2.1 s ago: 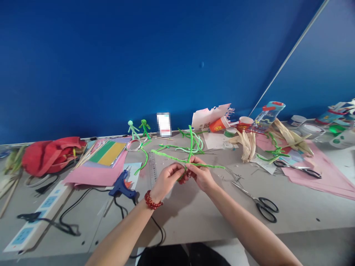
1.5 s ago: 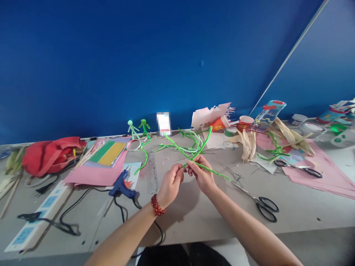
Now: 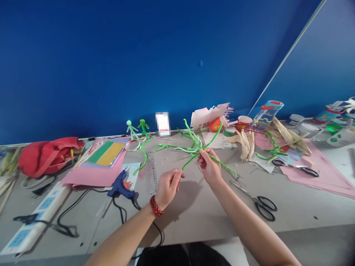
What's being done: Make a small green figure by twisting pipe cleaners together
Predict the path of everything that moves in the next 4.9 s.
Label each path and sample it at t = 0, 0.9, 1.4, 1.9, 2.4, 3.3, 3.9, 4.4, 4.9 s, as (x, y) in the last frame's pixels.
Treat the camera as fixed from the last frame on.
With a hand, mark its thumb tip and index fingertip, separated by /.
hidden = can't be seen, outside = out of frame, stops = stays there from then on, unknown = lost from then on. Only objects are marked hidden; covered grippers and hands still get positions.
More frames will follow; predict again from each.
green pipe cleaner bundle (figure in progress): (199, 151) (197, 153) (196, 154) (194, 156) (195, 154) (187, 158) (181, 166) (182, 169) (180, 169)
left hand: (180, 171)/(184, 180) (182, 170)/(183, 173) (189, 176)/(187, 177) (192, 182)/(184, 182) (189, 177)/(186, 180) (176, 176)/(185, 170) (178, 171)/(188, 165) (178, 173)/(188, 163) (175, 170)/(187, 163)
right hand: (200, 151)/(204, 154) (197, 153)/(200, 157) (197, 153)/(200, 157) (193, 158)/(197, 161) (195, 155)/(199, 159) (186, 162)/(189, 165) (181, 173)/(181, 173) (183, 174)/(182, 173) (181, 173)/(179, 175)

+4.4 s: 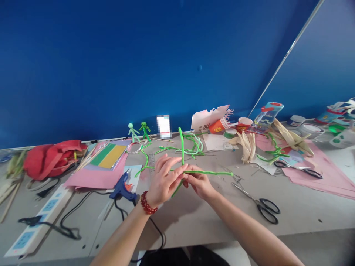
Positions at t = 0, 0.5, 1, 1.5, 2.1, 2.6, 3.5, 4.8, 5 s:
left hand: (179, 175)/(189, 165) (176, 172)/(188, 165) (177, 169)/(187, 165) (178, 173)/(186, 167) (182, 178)/(186, 167) (183, 175)/(187, 167) (183, 176)/(186, 166) (179, 174)/(186, 177) (182, 173)/(188, 179)
right hand: (184, 176)/(183, 175) (182, 175)/(180, 177) (182, 176)/(183, 171) (181, 175)/(183, 178) (183, 174)/(184, 175) (184, 172)/(185, 175) (185, 174)/(183, 174) (194, 174)/(185, 169) (196, 173)/(185, 167)

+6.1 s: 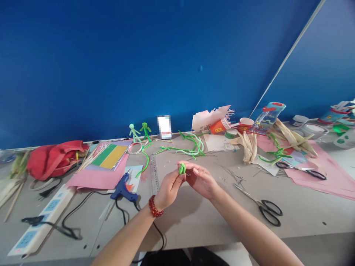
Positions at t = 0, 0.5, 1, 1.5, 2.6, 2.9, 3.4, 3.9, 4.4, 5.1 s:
green pipe cleaner bundle (figure in progress): (182, 170) (181, 168) (182, 172) (183, 170) (186, 177) (184, 176) (184, 171) (175, 168) (171, 167) (169, 166)
left hand: (183, 174)/(185, 182) (182, 173)/(181, 183) (179, 175)/(184, 182) (183, 174)/(185, 183) (187, 177)/(190, 179) (187, 176)/(188, 180) (186, 173)/(188, 179) (178, 167)/(180, 172) (175, 165)/(177, 169) (172, 165)/(175, 170)
right hand: (193, 171)/(186, 168) (185, 173)/(185, 169) (185, 175)/(184, 170) (185, 176)/(184, 172) (186, 174)/(185, 172) (185, 176)/(185, 174) (186, 173)/(185, 173) (185, 171)/(182, 166) (181, 170)/(179, 172) (198, 142)/(195, 140)

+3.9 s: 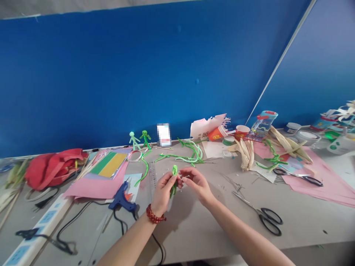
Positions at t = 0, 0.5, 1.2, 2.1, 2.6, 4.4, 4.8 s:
green pipe cleaner bundle (figure in progress): (175, 177) (171, 175) (169, 174) (170, 173) (171, 174) (172, 176) (167, 174)
single green pipe cleaner: hidden hidden hidden hidden (192, 151) (176, 170) (167, 167)
left hand: (177, 175)/(179, 180) (174, 173)/(176, 177) (171, 173)/(174, 178) (172, 174)/(175, 178) (173, 175)/(176, 179) (173, 177)/(178, 179) (170, 174)/(173, 176)
right hand: (184, 179)/(181, 174) (180, 179)/(179, 180) (197, 150)/(194, 148) (178, 150)/(180, 146) (184, 144)/(183, 142) (182, 177)/(185, 177) (179, 184)/(179, 183)

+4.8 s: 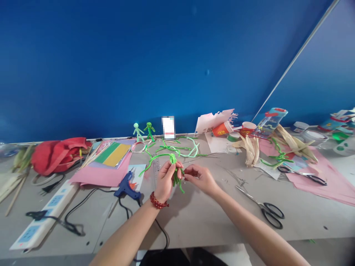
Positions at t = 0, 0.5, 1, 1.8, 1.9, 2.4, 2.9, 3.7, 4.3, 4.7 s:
green pipe cleaner bundle (figure in progress): (174, 165) (176, 165) (179, 167) (186, 168) (186, 169) (185, 170) (185, 170) (180, 168) (184, 172) (187, 175)
single green pipe cleaner: (173, 159) (178, 163) (183, 167) (186, 169) (186, 169) (187, 170) (187, 170) (182, 164) (186, 170) (187, 170)
left hand: (176, 165)/(179, 168) (178, 165)/(181, 169) (182, 168)/(186, 171) (186, 170)/(187, 175) (186, 171)/(188, 176) (186, 172)/(187, 177) (187, 172)/(187, 177) (183, 169)/(185, 171) (186, 173)/(188, 179) (188, 180)/(190, 190)
right hand: (185, 175)/(184, 175) (188, 174)/(188, 175) (189, 172)/(189, 175) (192, 173)/(191, 179) (191, 173)/(192, 180) (192, 172)/(192, 179) (192, 173)/(192, 179) (190, 175)/(189, 177) (191, 175)/(191, 177) (195, 174)/(196, 176)

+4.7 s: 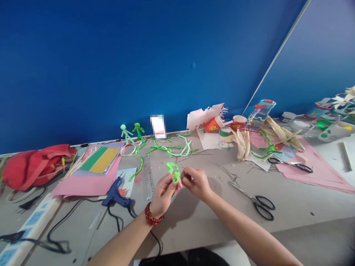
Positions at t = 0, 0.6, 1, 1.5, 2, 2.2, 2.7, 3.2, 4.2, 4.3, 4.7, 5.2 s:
green pipe cleaner bundle (figure in progress): (176, 178) (166, 175) (167, 170) (161, 167) (145, 161) (144, 161) (150, 162) (173, 167) (179, 168) (179, 170) (177, 178) (182, 175)
single green pipe cleaner: (177, 172) (172, 172) (173, 172) (170, 171) (167, 167) (167, 166) (168, 169) (182, 171) (180, 170) (180, 171) (182, 176) (189, 182)
left hand: (177, 184)/(180, 194) (169, 175)/(170, 181) (170, 170)/(172, 174) (163, 166)/(166, 167) (149, 159)/(151, 160) (147, 159)/(150, 159) (153, 160)/(157, 161) (171, 172)/(176, 172) (173, 173)/(179, 174) (173, 174)/(179, 175) (177, 183)/(181, 185) (178, 178)/(183, 185)
right hand: (187, 175)/(187, 177) (187, 163)/(183, 164) (179, 177)/(180, 180) (178, 174)/(179, 177) (180, 172)/(182, 176) (181, 171)/(182, 175) (176, 178)/(177, 180) (181, 173)/(178, 173) (183, 175)/(179, 177) (183, 174)/(179, 176) (182, 175)/(181, 179) (182, 173)/(184, 176)

